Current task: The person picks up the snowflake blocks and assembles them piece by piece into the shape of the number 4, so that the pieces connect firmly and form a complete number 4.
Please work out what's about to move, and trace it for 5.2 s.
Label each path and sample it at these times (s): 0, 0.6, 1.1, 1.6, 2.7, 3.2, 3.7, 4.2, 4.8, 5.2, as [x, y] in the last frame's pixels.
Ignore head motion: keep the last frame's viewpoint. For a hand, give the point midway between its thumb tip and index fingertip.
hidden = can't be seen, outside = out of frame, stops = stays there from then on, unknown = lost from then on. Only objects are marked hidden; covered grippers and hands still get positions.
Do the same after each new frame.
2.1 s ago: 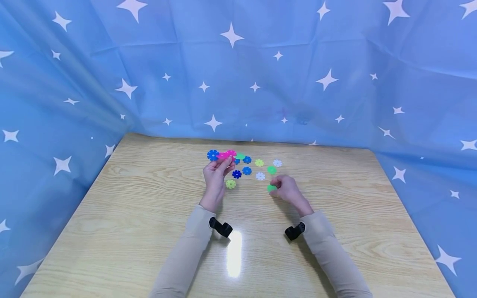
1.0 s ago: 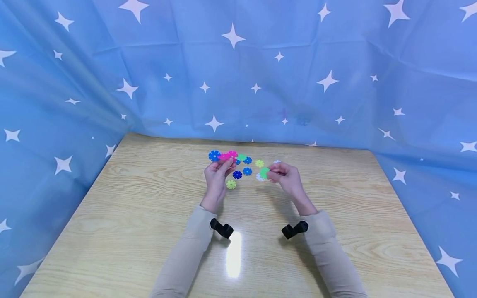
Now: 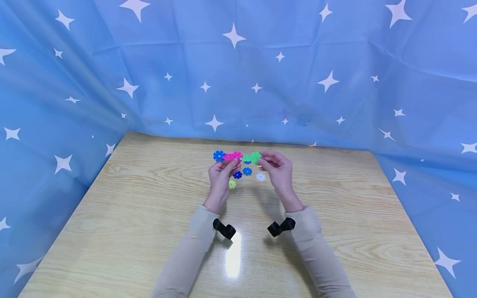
white snowflake block: [278, 163] [278, 163] [278, 163] [278, 163] [277, 160] [266, 157] [259, 158] [258, 157] [257, 158] [254, 160]
right hand: [266, 157] [264, 159] [276, 153] [284, 159] [285, 160] [274, 156] [268, 159] [267, 159] [266, 159] [263, 161]

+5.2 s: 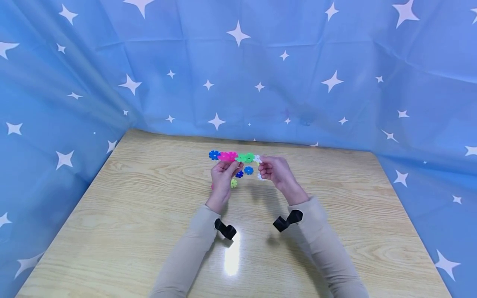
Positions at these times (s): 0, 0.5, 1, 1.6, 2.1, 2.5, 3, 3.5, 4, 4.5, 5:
chain of colorful snowflake blocks: [232, 156] [228, 159] [226, 161] [221, 156] [222, 156] [221, 156] [222, 156] [222, 157] [223, 157] [221, 158] [222, 149]
green snowflake block: [249, 158] [246, 160] [245, 160] [239, 155] stops
white snowflake block: [257, 159] [253, 161] [252, 162] [248, 158] [249, 159] [248, 158] stops
white snowflake block: [260, 176] [260, 176] [260, 176] [260, 176] [262, 176] [263, 177] [263, 163] [261, 160] [260, 158] [256, 160] [253, 165]
right hand: [266, 161] [261, 163] [260, 163] [269, 173] [268, 177] [270, 176] [272, 161] [270, 159] [270, 158] [264, 162] [260, 166]

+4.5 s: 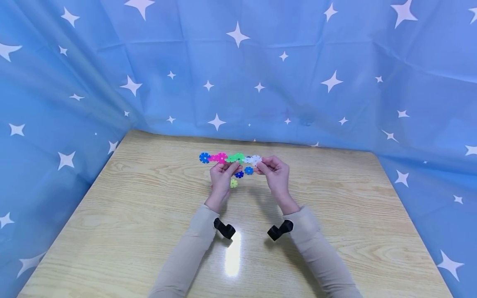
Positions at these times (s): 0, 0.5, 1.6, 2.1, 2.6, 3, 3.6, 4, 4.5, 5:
chain of colorful snowflake blocks: [221, 158] [222, 149] [245, 136] [246, 136] [246, 137] [252, 138] [258, 140] [257, 139] [260, 141] [262, 143]
green snowflake block: [239, 157] [238, 155] [249, 152] [248, 152] [245, 154] [247, 154] [251, 155] stops
white snowflake block: [256, 160] [252, 165] [252, 167] [250, 167] [242, 168] stops
green snowflake block: [273, 171] [273, 171] [273, 171] [273, 171] [273, 171] [273, 171] [274, 170] [271, 174] [261, 171] [253, 168]
left hand: [245, 162] [241, 159] [254, 165] [252, 166] [246, 167] stops
right hand: [264, 162] [260, 166] [257, 171] [255, 172] [276, 168] [280, 169] [280, 171] [280, 170] [270, 167] [263, 166]

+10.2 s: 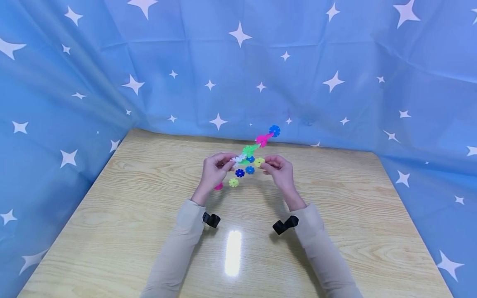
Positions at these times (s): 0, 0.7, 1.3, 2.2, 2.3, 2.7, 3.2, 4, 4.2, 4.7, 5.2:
chain of colorful snowflake blocks: [262, 141] [265, 143] [264, 142] [263, 143] [263, 144] [262, 143] [262, 142] [261, 142] [261, 139] [269, 134] [262, 134]
yellow snowflake block: [259, 162] [257, 164] [256, 163] [254, 164] [254, 164] [253, 163] [254, 162] [253, 162] [253, 160] [259, 155] [251, 154]
left hand: [242, 159] [242, 160] [242, 160] [242, 161] [242, 162] [241, 161] [242, 161] [241, 162] [242, 160] [248, 161] [254, 157]
right hand: [268, 162] [266, 164] [265, 165] [263, 167] [262, 167] [263, 165] [264, 165] [261, 166] [261, 164] [267, 156] [260, 155]

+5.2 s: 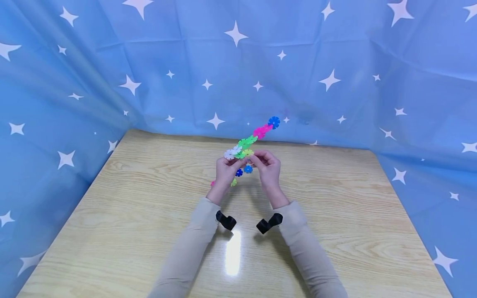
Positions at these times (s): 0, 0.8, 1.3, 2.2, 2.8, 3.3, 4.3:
chain of colorful snowflake blocks: [259, 133] [241, 125] [237, 123] [238, 124] [241, 127] [243, 129] [240, 125]
green snowflake block: [244, 144] [227, 137] [222, 136] [223, 136] [226, 139] stops
white snowflake block: [236, 150] [219, 144] [215, 142] [216, 143] [218, 145] stops
white snowflake block: [230, 154] [212, 150] [207, 148] [209, 149] [212, 151] stops
green snowflake block: [239, 156] [224, 150] [219, 148] [219, 149] [222, 150] stops
yellow snowflake block: [247, 153] [233, 148] [227, 146] [228, 147] [231, 148] stops
blue snowflake block: [248, 169] [248, 169] [247, 169] [247, 166] [244, 151] [242, 150] [242, 147]
left hand: [251, 156] [237, 150] [232, 149] [233, 149] [236, 152] stops
right hand: [257, 155] [253, 168] [252, 170] [256, 164] [255, 149] [253, 147] [250, 146]

